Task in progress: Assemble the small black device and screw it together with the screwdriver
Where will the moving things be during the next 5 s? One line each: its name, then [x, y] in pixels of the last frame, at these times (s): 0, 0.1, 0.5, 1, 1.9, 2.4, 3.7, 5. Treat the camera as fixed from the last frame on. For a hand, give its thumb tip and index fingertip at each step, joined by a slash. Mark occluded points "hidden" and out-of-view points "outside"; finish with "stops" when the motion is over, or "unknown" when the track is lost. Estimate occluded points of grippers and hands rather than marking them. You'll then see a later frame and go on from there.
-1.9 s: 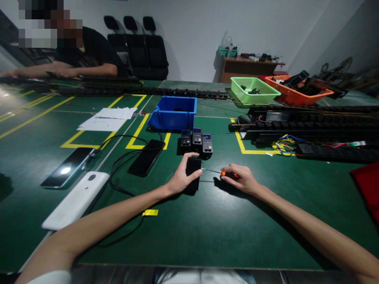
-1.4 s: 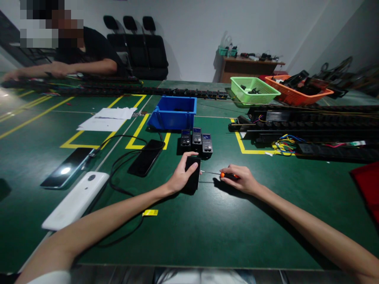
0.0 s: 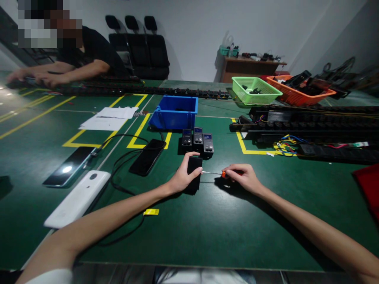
small black device: [194, 170] [194, 170] [195, 170] [194, 169] [195, 169] [194, 169] [195, 169] [174, 136]
left hand: [202, 168]/[198, 156] [202, 168]/[198, 156] [202, 171]/[198, 155] [202, 170]/[198, 155] [202, 169]/[197, 155] [202, 169]/[197, 155] [204, 169]/[199, 155] [177, 137]/[175, 128]
right hand: [226, 172]/[223, 173] [233, 162]/[225, 170] [233, 158]/[227, 170] [227, 168]/[227, 171] [231, 165]/[228, 167] [229, 165]/[227, 170] [230, 167]/[229, 172] [230, 169]/[228, 170]

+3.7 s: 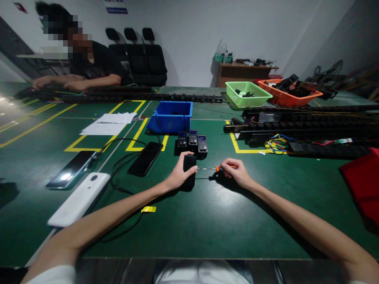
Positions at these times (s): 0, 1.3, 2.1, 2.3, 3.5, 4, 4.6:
small black device: [189, 168] [170, 139] [173, 142] [174, 144] hidden hidden [181, 144]
left hand: [197, 167]/[193, 155] [173, 139]/[171, 131] [178, 134]/[175, 132] [180, 134]/[177, 132] [198, 138]/[198, 133] [184, 135]/[185, 133] [188, 138]/[189, 135]

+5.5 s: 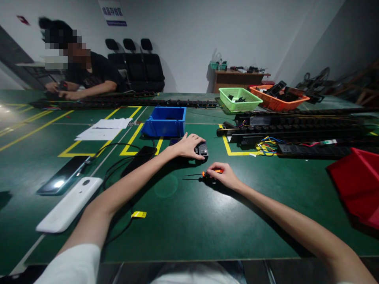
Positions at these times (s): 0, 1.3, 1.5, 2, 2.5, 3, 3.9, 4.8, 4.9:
orange and black screwdriver: [205, 174] [198, 193] stops
black device casing: [202, 150] [200, 168] [200, 168] [199, 168] [200, 168] [199, 168] [197, 167] [184, 171] [185, 171]
left hand: [204, 160]/[206, 142] [200, 181]/[204, 159] [199, 184]/[204, 159] [199, 183]/[201, 161] [199, 183]/[202, 161] [200, 182]/[202, 161] [198, 183]/[197, 160] [183, 187]/[184, 165] [184, 187]/[185, 165]
right hand: [208, 171]/[208, 173] [203, 198]/[200, 193] [202, 198]/[200, 194] [203, 196]/[201, 191] [203, 194]/[202, 192] [203, 194]/[202, 192] [204, 194]/[203, 192] [203, 182]/[205, 157] [202, 184]/[204, 156]

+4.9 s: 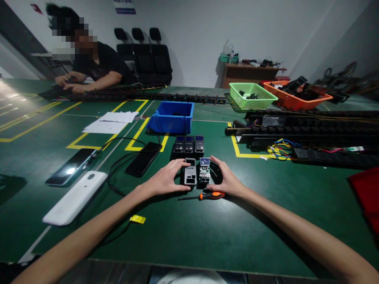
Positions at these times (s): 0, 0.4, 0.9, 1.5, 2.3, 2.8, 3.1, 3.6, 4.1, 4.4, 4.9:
left hand: [189, 189]/[191, 166] [194, 186]/[194, 162] [205, 186]/[208, 162] [204, 185]/[208, 162] [202, 187]/[208, 165] [188, 189]/[192, 160] [186, 186]/[183, 162] [186, 188]/[188, 169] stops
right hand: [208, 187]/[211, 157] [209, 185]/[210, 156] [207, 188]/[207, 156] [206, 188]/[208, 154] [213, 186]/[209, 158] [213, 187]/[209, 160] [212, 187]/[209, 160] [211, 182]/[209, 161] [211, 178]/[209, 160] stops

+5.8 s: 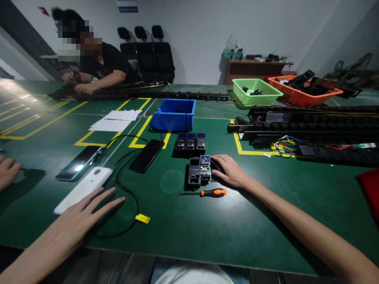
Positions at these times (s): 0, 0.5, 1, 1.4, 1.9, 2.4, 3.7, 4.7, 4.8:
black cable with yellow tag: [120, 184] [136, 178] [139, 181] [139, 132] [144, 127] [143, 125] [138, 129] stops
left hand: [85, 221]/[121, 198] [112, 199]/[145, 180] [130, 189]/[141, 185] [132, 134]/[140, 129] [151, 131]/[157, 130] [150, 129]/[152, 128] [194, 186]/[194, 155] [195, 169]/[200, 164] [194, 168]/[199, 164]

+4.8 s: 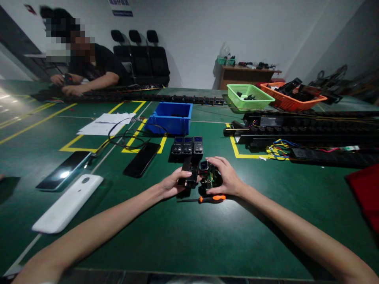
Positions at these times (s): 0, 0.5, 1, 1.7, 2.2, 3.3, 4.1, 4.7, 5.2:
right hand: [208, 195]/[207, 160] [210, 190]/[206, 162] [211, 184]/[215, 158] [207, 196]/[208, 161] [209, 190]/[208, 159] [208, 190]/[211, 161] [207, 191]/[210, 162] [206, 193]/[208, 163] [206, 194]/[207, 163]

